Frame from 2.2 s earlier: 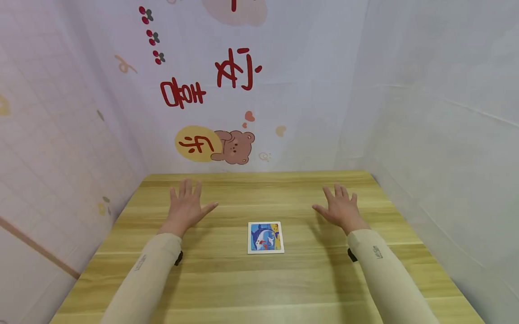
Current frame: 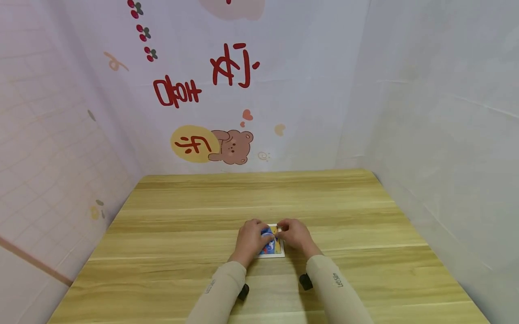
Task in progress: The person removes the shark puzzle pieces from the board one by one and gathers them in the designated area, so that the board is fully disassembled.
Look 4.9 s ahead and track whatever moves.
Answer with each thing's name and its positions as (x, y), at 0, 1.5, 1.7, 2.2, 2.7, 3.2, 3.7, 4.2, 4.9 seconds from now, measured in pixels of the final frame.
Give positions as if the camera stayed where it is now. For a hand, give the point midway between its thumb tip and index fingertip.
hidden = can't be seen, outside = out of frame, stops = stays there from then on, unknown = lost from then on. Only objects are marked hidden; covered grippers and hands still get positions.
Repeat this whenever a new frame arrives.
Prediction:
yellow and blue corner puzzle piece: (275, 231) (274, 231) (274, 230) (275, 230) (282, 228) (312, 224) (331, 227) stops
left hand: (271, 235) (270, 237) (270, 237) (270, 237) (270, 238) (269, 238) (270, 238) (265, 234) (257, 235)
right hand: (277, 233) (275, 232) (275, 232) (277, 232) (286, 230) (317, 225) (335, 228) stops

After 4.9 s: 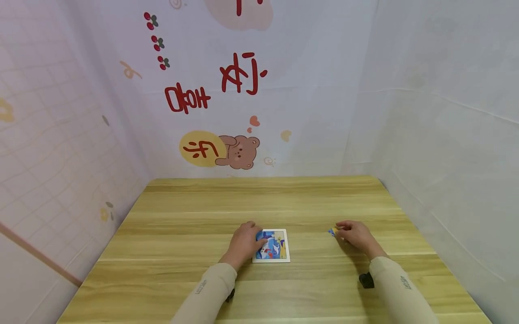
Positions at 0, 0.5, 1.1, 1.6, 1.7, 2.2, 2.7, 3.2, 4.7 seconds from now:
blue and white edge puzzle piece: (271, 235) (271, 235) (271, 235) (271, 235) (271, 235) (270, 234) (271, 234) (272, 233) (316, 229)
right hand: (338, 232) (304, 229) (274, 239) (276, 236) (275, 236) (273, 234) (273, 235) (274, 233) (320, 229)

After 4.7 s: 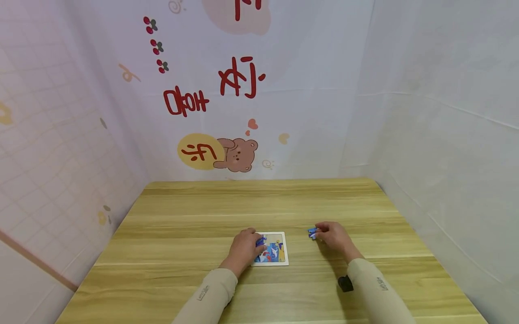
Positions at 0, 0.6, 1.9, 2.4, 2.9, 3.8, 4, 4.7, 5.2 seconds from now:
blue corner puzzle piece: hidden hidden (258, 239) (258, 239) (258, 238) (258, 237) (259, 237) (277, 232) (294, 233)
left hand: (263, 245) (263, 246) (254, 252) stops
right hand: (317, 233) (321, 236) (266, 239) (264, 244) (264, 243) (261, 238) (261, 239) (279, 232) (296, 235)

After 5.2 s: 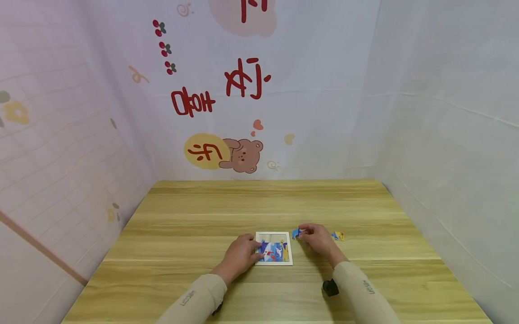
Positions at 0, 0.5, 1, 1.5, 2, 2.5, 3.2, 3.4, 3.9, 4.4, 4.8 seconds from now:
left hand: (261, 254) (261, 254) (260, 255) (260, 255) (268, 252) (272, 254) (271, 256) (271, 255) (275, 258) stops
right hand: (301, 235) (304, 237) (306, 236) (299, 236) (287, 241) (283, 248) stops

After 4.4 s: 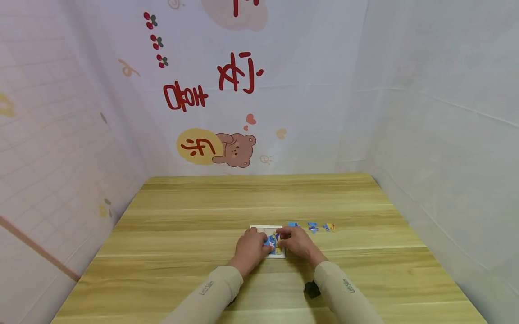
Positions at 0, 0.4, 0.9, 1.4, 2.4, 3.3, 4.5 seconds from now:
yellow, navy and white edge puzzle piece: (277, 238) (276, 239) (277, 238) (297, 238) (333, 243) stops
left hand: (269, 250) (269, 251) (269, 251) (270, 251) (270, 251) (270, 251) (259, 243)
right hand: (276, 242) (277, 242) (280, 241) (301, 241) (337, 246) (337, 246) (287, 235)

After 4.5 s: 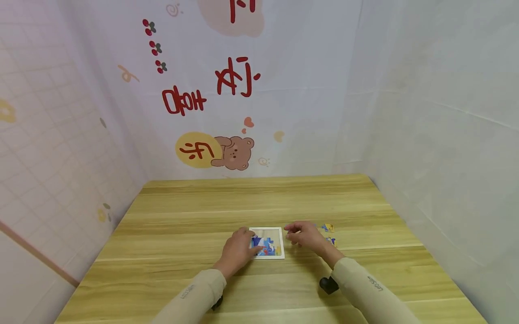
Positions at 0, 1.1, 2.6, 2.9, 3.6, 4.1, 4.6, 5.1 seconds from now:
light blue and white center puzzle piece: (266, 242) (266, 242) (267, 241) (267, 240) (281, 238) (295, 231) (315, 230) (314, 236)
right hand: (286, 236) (271, 245) (269, 242) (271, 241) (286, 238) (301, 232) (321, 232) (319, 238)

